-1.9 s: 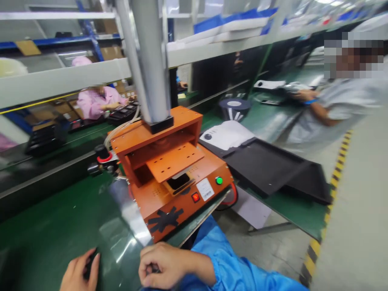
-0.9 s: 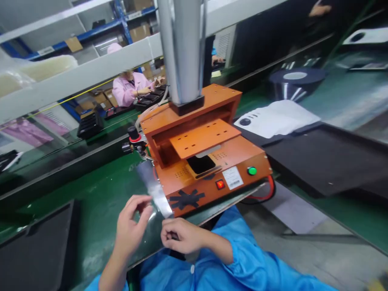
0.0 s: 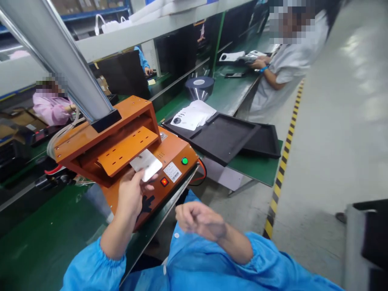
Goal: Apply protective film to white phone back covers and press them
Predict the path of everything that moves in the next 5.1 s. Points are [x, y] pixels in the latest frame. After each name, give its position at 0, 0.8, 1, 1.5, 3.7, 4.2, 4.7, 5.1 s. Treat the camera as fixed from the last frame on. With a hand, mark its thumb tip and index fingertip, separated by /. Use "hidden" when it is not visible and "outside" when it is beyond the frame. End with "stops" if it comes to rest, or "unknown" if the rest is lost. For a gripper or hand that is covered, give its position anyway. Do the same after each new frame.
white phone back cover: [146, 165] [162, 192] [154, 202] [158, 214] [237, 119] stops
left hand: [147, 168]/[144, 166] [173, 210]/[172, 207] [168, 220]/[164, 219] [170, 229]/[163, 229] unknown
right hand: [201, 221]/[195, 223] [194, 192]/[207, 166] [201, 197]/[198, 193] [217, 160]/[210, 165] [222, 168]/[223, 172] [209, 160]/[208, 166] [204, 189]/[210, 192] [166, 239]/[172, 241]

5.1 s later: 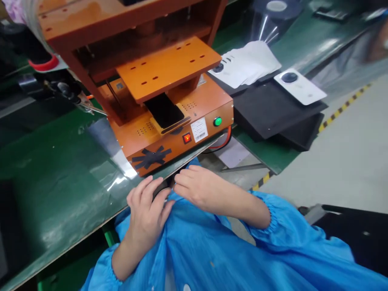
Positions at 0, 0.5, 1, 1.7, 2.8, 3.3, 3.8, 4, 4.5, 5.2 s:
white phone back cover: hidden outside outside outside outside outside [11, 161] [6, 159] [16, 158] outside
left hand: [169, 197]/[169, 189] [113, 195]/[121, 194] [116, 198]/[124, 198] [83, 218]/[67, 213] outside unknown
right hand: [176, 190]/[180, 192] [151, 183]/[147, 184] [135, 192]/[137, 194] [131, 201]/[133, 203] unknown

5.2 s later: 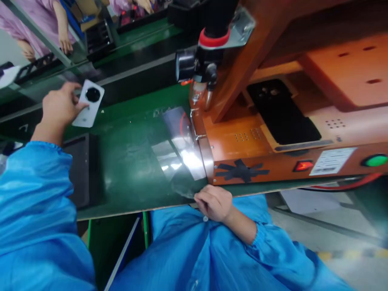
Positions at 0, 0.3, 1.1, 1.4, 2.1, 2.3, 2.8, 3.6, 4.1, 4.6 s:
white phone back cover: [89, 103] [144, 194] [147, 209] [140, 210] [141, 207] [141, 207] [146, 203] [146, 203] [146, 204] [142, 207]
left hand: [98, 102]/[80, 93] [142, 185]/[117, 164] [181, 219]/[165, 199] [182, 218]/[166, 198] stops
right hand: [197, 195]/[194, 196] [191, 196]/[189, 202] [159, 177]/[163, 183] [157, 179]/[161, 184] [160, 177]/[163, 181] [161, 177]/[163, 180] [160, 176]/[164, 180] [162, 176]/[163, 179] [161, 177]/[163, 179] [157, 180]/[161, 183]

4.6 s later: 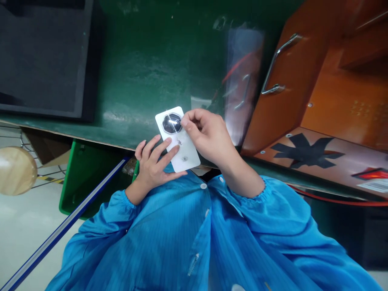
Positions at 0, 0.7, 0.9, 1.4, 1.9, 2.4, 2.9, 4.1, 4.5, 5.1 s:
white phone back cover: [178, 140] [177, 140] [177, 139] [177, 140] [176, 141] [180, 140] outside outside outside outside
left hand: [186, 170]/[178, 147] [185, 170]/[179, 147] [186, 170]/[178, 147] [185, 170]/[179, 147] [185, 171]/[178, 147] [184, 180]/[177, 142] [172, 134]/[174, 122] [170, 130]/[173, 125] [170, 130]/[172, 125] [300, 136]/[295, 77]
right hand: [182, 120]/[183, 127] [183, 120]/[181, 125] [183, 120]/[182, 125] [183, 121]/[182, 125] [194, 135]/[186, 124] [202, 171]/[188, 159] unknown

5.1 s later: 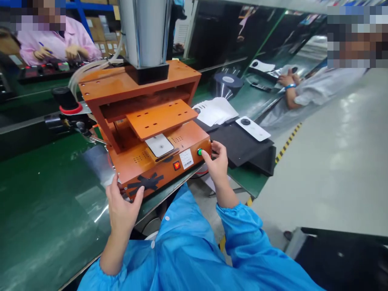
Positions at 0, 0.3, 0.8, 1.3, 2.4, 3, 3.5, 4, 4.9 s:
clear plastic film sheet: [97, 209] [97, 209] [97, 209] [97, 209] [108, 215] [108, 215] [107, 206] [107, 210] [99, 214]
left hand: [143, 186]/[117, 172] [145, 185]/[117, 173] [148, 183]/[118, 170] [98, 253]/[102, 247] [74, 225]/[76, 223] [69, 227]/[73, 224] [99, 201]/[93, 187] [90, 201]/[89, 200] [95, 205]/[89, 183]

